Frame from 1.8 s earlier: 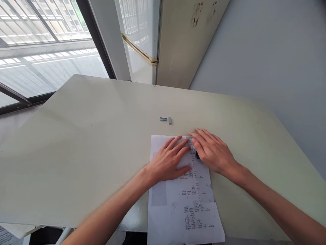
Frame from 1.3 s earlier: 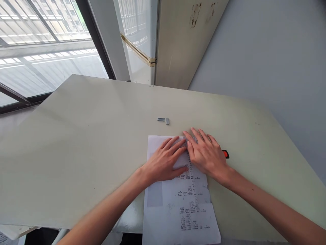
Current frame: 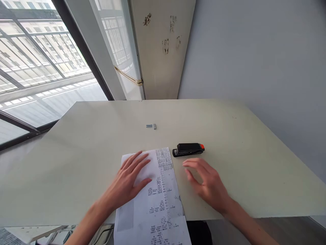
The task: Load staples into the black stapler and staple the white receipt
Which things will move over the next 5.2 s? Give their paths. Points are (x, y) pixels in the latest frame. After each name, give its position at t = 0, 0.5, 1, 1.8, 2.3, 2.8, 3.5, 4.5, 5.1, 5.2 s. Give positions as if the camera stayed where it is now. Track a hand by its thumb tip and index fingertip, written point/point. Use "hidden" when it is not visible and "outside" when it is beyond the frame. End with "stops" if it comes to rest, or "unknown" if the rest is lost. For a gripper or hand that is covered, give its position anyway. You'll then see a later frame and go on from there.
black stapler with red button: (188, 149) (188, 149) (181, 134) (165, 142) (170, 144) (170, 143) (168, 142) (165, 152) (168, 145) (168, 144)
white printed receipt: (150, 195) (160, 199) (202, 192) (227, 154) (222, 149) stops
left hand: (149, 179)/(152, 160) (184, 159)/(184, 146) (185, 135)/(184, 132) (159, 147)/(156, 134) (164, 149)/(163, 138) (142, 133)/(144, 130) (144, 130)/(148, 136) (145, 133)/(150, 136) (147, 135)/(149, 127) (148, 136)/(150, 127)
right hand: (189, 173)/(182, 167) (186, 213)/(177, 192) (227, 201)/(220, 179) (216, 146)/(218, 137) (189, 133)/(183, 131) (182, 134)/(175, 135) (173, 139)/(171, 138) (166, 146)/(162, 148) (172, 140)/(166, 140) (171, 141)/(165, 140)

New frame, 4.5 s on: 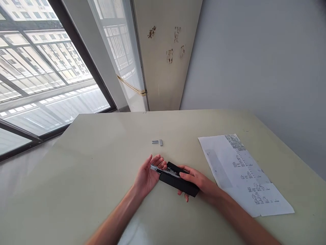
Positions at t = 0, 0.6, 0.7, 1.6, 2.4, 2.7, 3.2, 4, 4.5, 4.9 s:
black stapler with red button: (178, 180) (181, 170) (180, 169) (183, 163) (181, 165) stops
short silver staple strip: hidden hidden hidden hidden (164, 185) (168, 189) (202, 155) (237, 150) (255, 147) (255, 147)
left hand: (154, 155)/(159, 157) (158, 159)/(158, 147) (158, 160)/(159, 148) (144, 155)/(146, 153) (161, 163)/(170, 168) (164, 165)/(177, 174) (162, 161)/(170, 166) (162, 162)/(168, 166) (163, 162)/(169, 166) (165, 164)/(170, 167)
right hand: (180, 173)/(173, 172) (185, 166)/(177, 162) (185, 166)/(176, 161) (186, 168)/(186, 153) (178, 183)/(174, 174) (169, 193)/(169, 182) (203, 160)/(203, 152) (252, 146)/(255, 146) (222, 154)/(219, 151) (186, 173)/(184, 163)

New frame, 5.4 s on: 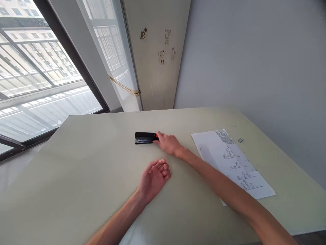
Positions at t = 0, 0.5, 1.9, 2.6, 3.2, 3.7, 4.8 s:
white printed receipt: (230, 165) (230, 165) (136, 188) (134, 192) stops
left hand: (159, 160)/(164, 162) (154, 158)/(158, 160) (146, 180)/(150, 162) (120, 150)/(121, 145) (121, 151)/(123, 146) (122, 152)/(123, 146) (146, 137)/(145, 129)
right hand: (154, 141)/(156, 138) (180, 147)/(178, 134) (210, 191)/(204, 184) (196, 169)/(200, 176) (181, 154)/(183, 160) stops

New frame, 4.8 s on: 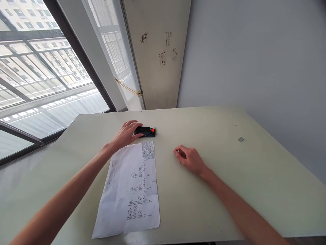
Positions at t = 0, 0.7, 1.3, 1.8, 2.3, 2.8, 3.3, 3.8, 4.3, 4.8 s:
black stapler with red button: (144, 132) (179, 153) (185, 160) (182, 160) (181, 159) (183, 159) (185, 154) stops
silver staple strip: (155, 127) (155, 127) (155, 127) (155, 127) (155, 127) (155, 127) (155, 127) (159, 130) (168, 156) hidden
left hand: (144, 134)/(144, 126) (177, 153)/(177, 146) (176, 167)/(176, 153) (172, 167)/(173, 161) (173, 165)/(171, 164) (164, 168)/(162, 167) (157, 147)/(156, 142) (159, 131)/(158, 132) (164, 158)/(168, 156) (166, 160)/(169, 158)
right hand: (175, 152)/(177, 157) (198, 132)/(191, 137) (186, 137)/(184, 144) (186, 138)/(183, 146) (180, 165)/(177, 157) (184, 166)/(179, 159) (185, 161)/(181, 154) stops

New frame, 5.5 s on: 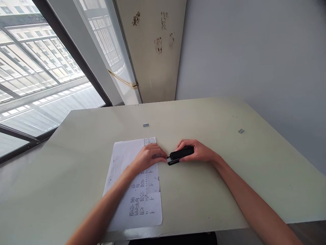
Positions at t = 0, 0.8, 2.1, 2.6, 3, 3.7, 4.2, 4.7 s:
black stapler with red button: (181, 154) (179, 154) (178, 158) (174, 158) stops
white printed receipt: (134, 180) (134, 180) (143, 192) stops
left hand: (169, 161)/(167, 160) (141, 138)/(139, 139) (157, 188)/(165, 171) (160, 181)/(168, 169) (162, 181)/(169, 169) unknown
right hand: (180, 161)/(178, 154) (178, 162)/(177, 154) (169, 142)/(167, 142) (163, 146)/(163, 144) (162, 147)/(163, 145) (162, 147)/(162, 146) (165, 145)/(162, 146) (165, 145)/(163, 146)

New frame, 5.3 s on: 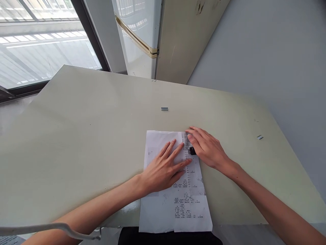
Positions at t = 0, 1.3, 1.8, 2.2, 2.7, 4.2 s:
black stapler with red button: (197, 150) (209, 147) (207, 145) (189, 113) (185, 128) (184, 137)
white printed receipt: (173, 178) (173, 178) (176, 187) (213, 182) (243, 173) (248, 143)
left hand: (182, 172)/(192, 161) (173, 170)/(183, 160) (205, 146)/(203, 140) (189, 116)/(183, 113) (184, 129)/(178, 125) (172, 139)/(171, 130)
right hand: (191, 136)/(185, 133) (216, 160)/(218, 146) (187, 200)/(183, 180) (222, 196)/(221, 179) (224, 175)/(231, 158) (203, 134)/(193, 134)

